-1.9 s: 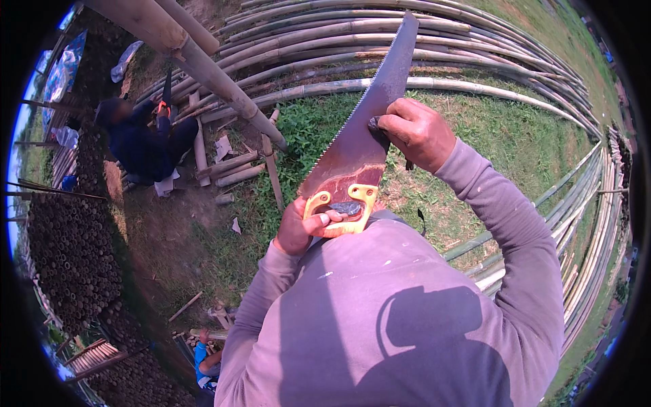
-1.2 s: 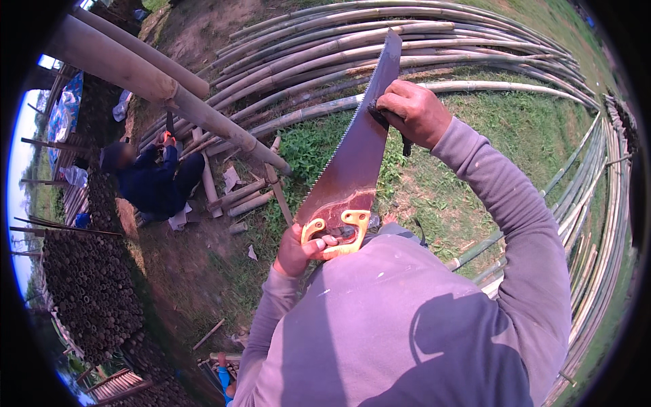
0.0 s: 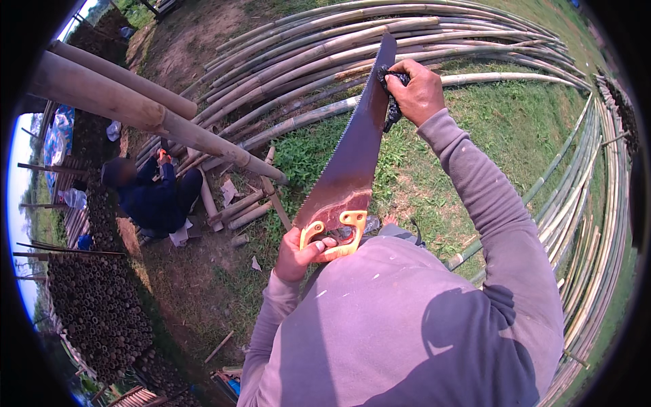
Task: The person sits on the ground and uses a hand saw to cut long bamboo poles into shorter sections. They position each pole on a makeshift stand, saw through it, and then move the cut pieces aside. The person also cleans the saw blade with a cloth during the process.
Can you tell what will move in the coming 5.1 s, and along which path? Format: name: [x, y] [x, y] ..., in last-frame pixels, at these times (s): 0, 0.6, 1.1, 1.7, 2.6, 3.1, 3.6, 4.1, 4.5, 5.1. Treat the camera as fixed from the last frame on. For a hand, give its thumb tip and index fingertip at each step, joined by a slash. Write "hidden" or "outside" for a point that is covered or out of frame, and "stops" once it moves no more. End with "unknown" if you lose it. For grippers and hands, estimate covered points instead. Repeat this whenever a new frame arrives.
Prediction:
hand saw with orange handle: [351, 163] [347, 161] [347, 161] [341, 168] [336, 162] [346, 159] [348, 166] [329, 170] [336, 161] [337, 162]
black wiping cloth: [391, 92] [382, 91] [392, 62] [357, 131] [365, 149] [327, 193] [312, 210] [344, 167] [344, 120] [366, 49]
left hand: [319, 244]/[324, 225] [318, 243]/[322, 224] [319, 242]/[322, 225] [320, 243]/[322, 225] [318, 246]/[321, 221] [324, 241]/[327, 216] [332, 239]/[335, 217] [316, 241]/[319, 216] [314, 241]/[317, 218] [309, 246]/[313, 227]
right hand: [387, 75]/[391, 69] [374, 75]/[378, 69] [386, 46]/[393, 43] [350, 125]/[353, 118] [363, 150]/[362, 143] [343, 206]/[335, 198] [329, 222]/[319, 213] [353, 173]/[345, 168] [343, 121]/[339, 116] [362, 40]/[359, 34]

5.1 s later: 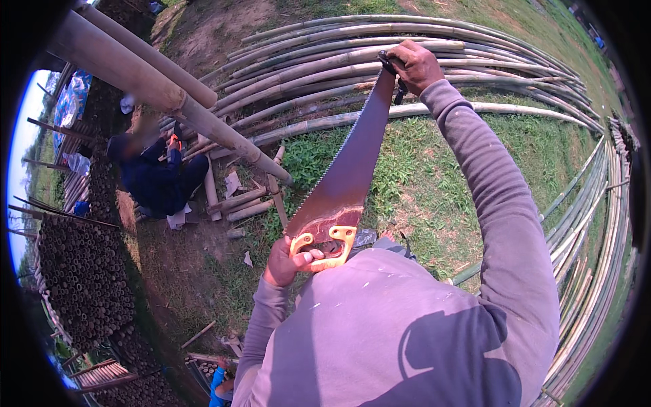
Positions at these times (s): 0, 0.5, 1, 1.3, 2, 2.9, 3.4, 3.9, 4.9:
hand saw with orange handle: [347, 178] [345, 175] [307, 213] [282, 265] [206, 276] [118, 238] [171, 253] [177, 266] [183, 326]
black wiping cloth: [392, 69] [400, 65] [345, 133] [314, 243] [240, 247] [99, 87] [79, 44] [71, 77] hidden
left hand: [307, 255]/[313, 238] [307, 255]/[311, 236] [327, 251]/[299, 231] [327, 272]/[298, 264] [228, 276]/[219, 271] [148, 256]/[142, 248] [186, 266]/[186, 262] [190, 279]/[191, 275] [190, 337]/[192, 335]
right hand: [390, 60]/[388, 54] [397, 55]/[395, 46] [351, 129]/[343, 114] [309, 241]/[298, 241] [240, 267]/[239, 264] [58, 73]/[57, 60] unknown

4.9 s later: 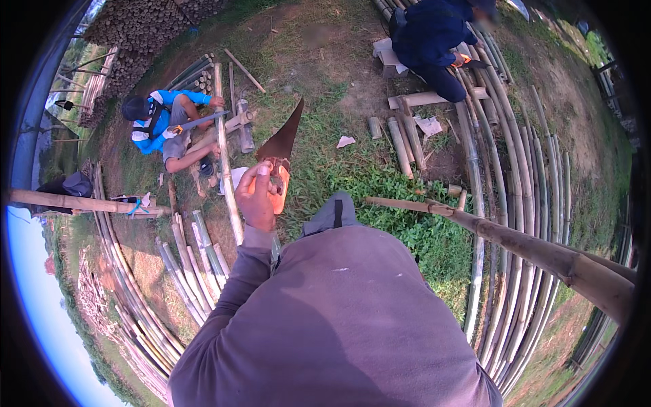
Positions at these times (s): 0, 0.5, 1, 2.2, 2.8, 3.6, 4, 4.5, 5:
hand saw with orange handle: [279, 150] [290, 45] outside outside [168, 10] [156, 75] [147, 87] [102, 130] [112, 141]
left hand: [264, 168]/[267, 163] [284, 53]/[286, 53] outside outside outside/[177, 2] [160, 66]/[163, 67] [149, 78]/[152, 79] [105, 124]/[106, 126] [112, 135]/[113, 138]
right hand: [395, 269]/[395, 268] [408, 181]/[408, 181] [386, 60]/[386, 63] outside outside [158, 31]/[160, 33] [130, 63]/[131, 66] [122, 81]/[125, 79] [100, 113]/[102, 113]

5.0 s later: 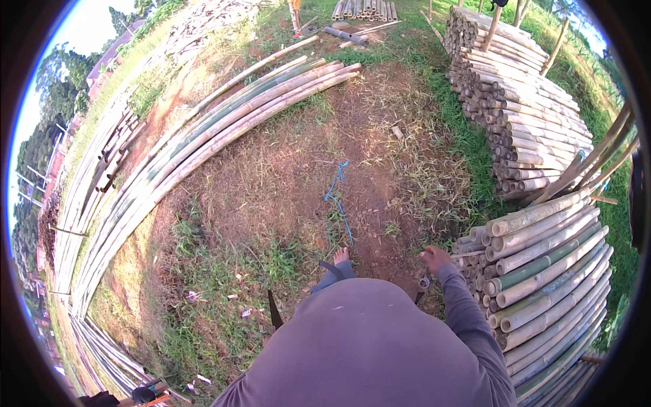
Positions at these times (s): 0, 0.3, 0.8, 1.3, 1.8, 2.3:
hand saw with orange handle: [277, 317] [270, 180] [303, 130] [315, 57] [330, 21] outside
left hand: [283, 336]/[277, 336] [268, 195]/[262, 197] [304, 138]/[298, 144] [317, 59]/[312, 63] [334, 22]/[331, 25] [317, 0]/[317, 2]
right hand: [418, 255]/[423, 249] [409, 225]/[414, 227] [406, 79]/[407, 84] [398, 57]/[400, 62] [382, 16]/[382, 20] outside

